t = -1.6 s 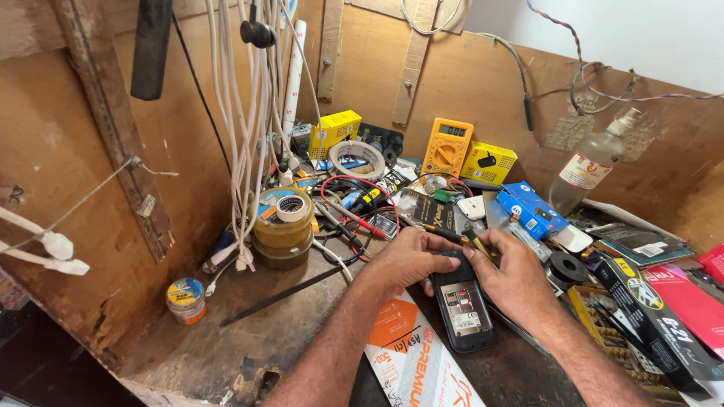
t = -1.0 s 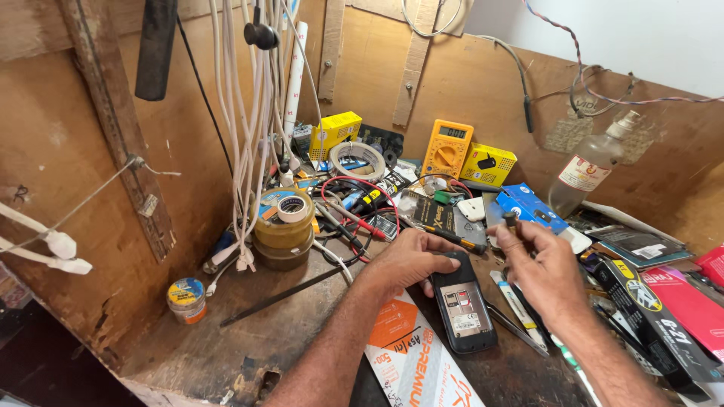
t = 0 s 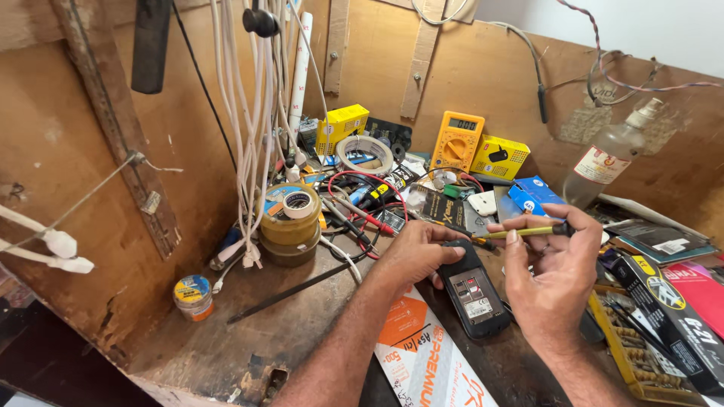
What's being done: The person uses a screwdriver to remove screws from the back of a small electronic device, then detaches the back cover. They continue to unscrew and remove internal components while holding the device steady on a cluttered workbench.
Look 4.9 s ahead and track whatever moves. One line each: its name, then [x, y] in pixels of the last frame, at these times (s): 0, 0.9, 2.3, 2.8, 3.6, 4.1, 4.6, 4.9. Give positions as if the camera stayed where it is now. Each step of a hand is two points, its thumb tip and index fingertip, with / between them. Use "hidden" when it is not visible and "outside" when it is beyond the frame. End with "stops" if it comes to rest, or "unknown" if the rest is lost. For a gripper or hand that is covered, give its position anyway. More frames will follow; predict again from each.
yellow precision screwdriver with black cap: [520, 233] [514, 235] [489, 229] [484, 232] [491, 231] [493, 228] [492, 232] [485, 235]
right hand: [510, 236]/[547, 209] [504, 239]/[536, 212] [493, 227]/[512, 219] [485, 221]/[510, 218] [487, 229]/[505, 214] [489, 233]/[494, 214] [493, 245]/[493, 226] [486, 237]/[485, 226]

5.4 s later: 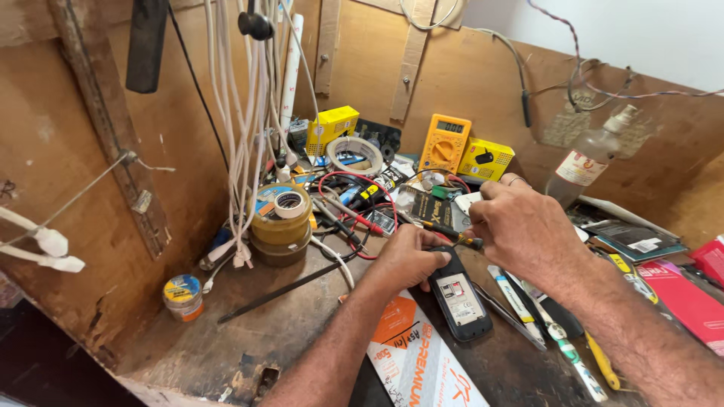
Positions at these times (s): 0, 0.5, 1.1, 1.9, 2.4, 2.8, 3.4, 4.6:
black mobile phone with open back: [457, 294] [458, 293] [459, 293] [460, 230] [448, 218] [438, 236] [445, 253] [453, 275]
yellow precision screwdriver with black cap: [472, 234] [467, 237] [465, 235] [553, 248] [524, 245] [500, 239] [492, 247] [503, 247]
left hand: [446, 259]/[449, 256] [446, 259]/[448, 255] [446, 258]/[445, 254] [427, 211]/[429, 206] [442, 224]/[446, 212] [421, 206]/[454, 218] [435, 224]/[444, 230] [459, 253]/[464, 240]
right hand: [477, 236]/[477, 225] [478, 240]/[475, 226] [468, 241]/[471, 229] [547, 264]/[541, 256] [506, 249]/[511, 247] [483, 255]/[497, 254] [473, 257]/[493, 261] [493, 254]/[498, 254]

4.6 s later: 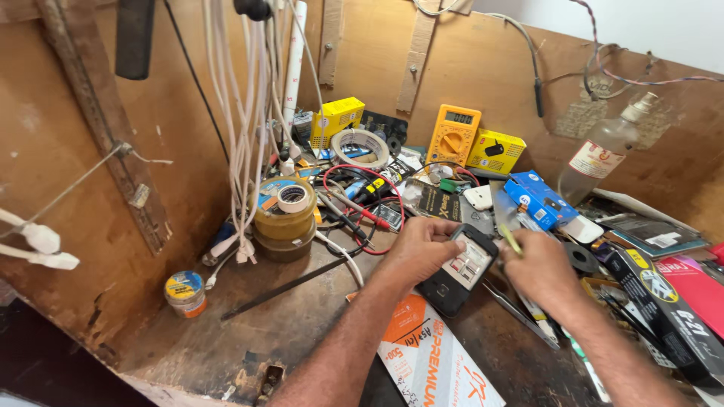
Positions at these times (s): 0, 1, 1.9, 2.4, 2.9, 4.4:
yellow precision screwdriver with black cap: [510, 240] [500, 218] [506, 213] [512, 236] [531, 220] [508, 217]
left hand: [464, 246]/[470, 233] [462, 246]/[468, 233] [458, 246]/[463, 233] [448, 251]/[463, 233] [452, 252]/[462, 233] [451, 260]/[465, 237]
right hand: [500, 247]/[505, 247] [479, 227]/[478, 232] [504, 221]/[492, 221] [519, 240]/[523, 235] [526, 231]/[527, 223] [495, 220]/[524, 186]

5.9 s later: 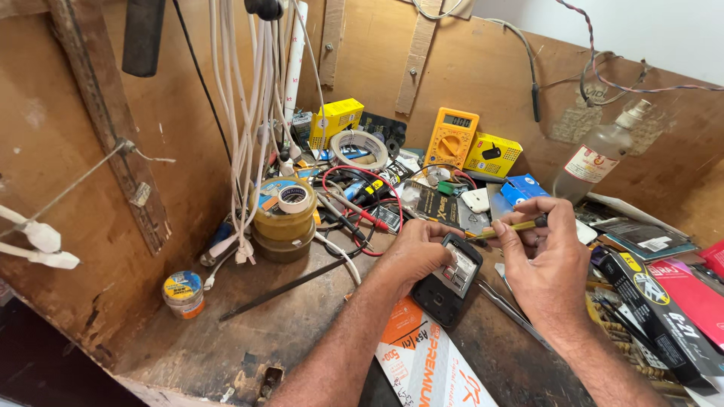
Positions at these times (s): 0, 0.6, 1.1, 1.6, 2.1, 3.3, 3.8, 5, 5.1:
yellow precision screwdriver with black cap: [509, 230] [504, 225] [506, 226] [500, 227] [496, 226] [498, 228] [495, 227] [491, 235] [501, 232]
right hand: [500, 226]/[521, 210] [490, 226]/[511, 219] [494, 226]/[518, 224] [492, 228]/[509, 215] [489, 227]/[509, 220] [493, 231]/[508, 216] [488, 232]/[502, 219] [493, 237]/[506, 230] [493, 240]/[499, 224]

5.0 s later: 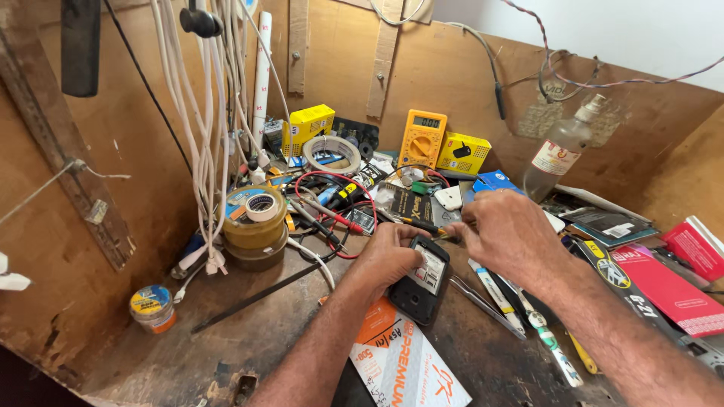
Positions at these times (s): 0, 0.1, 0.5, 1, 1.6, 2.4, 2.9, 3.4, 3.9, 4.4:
right hand: [456, 233]/[469, 226] [456, 236]/[461, 220] [446, 233]/[466, 227] [448, 239]/[469, 232] [445, 231]/[463, 225] [458, 241]/[461, 231] [456, 241]/[458, 230] [446, 245]/[471, 234] [445, 235]/[466, 228] [445, 237]/[455, 227]

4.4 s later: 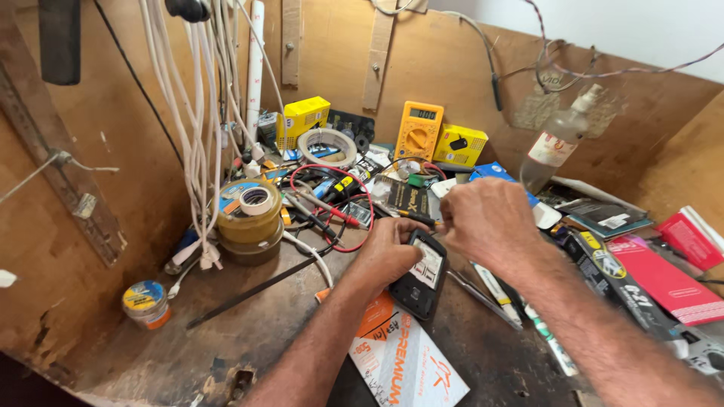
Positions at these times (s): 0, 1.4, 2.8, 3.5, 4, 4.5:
black mobile phone with open back: [419, 274] [412, 250] [411, 255] [413, 259] [416, 261] [425, 269]
yellow precision screwdriver with black cap: [442, 230] [487, 249] [490, 224] [457, 236] [456, 238] [468, 207]
left hand: [418, 258]/[429, 235] [406, 232]/[406, 203] [402, 238]/[406, 211] [408, 238]/[411, 213] [410, 239]/[413, 215] [425, 244]/[431, 224]
right hand: [441, 230]/[452, 220] [472, 260]/[477, 263] [476, 237]/[486, 232] [443, 248]/[458, 242] [441, 250]/[452, 244] [453, 217]/[450, 225]

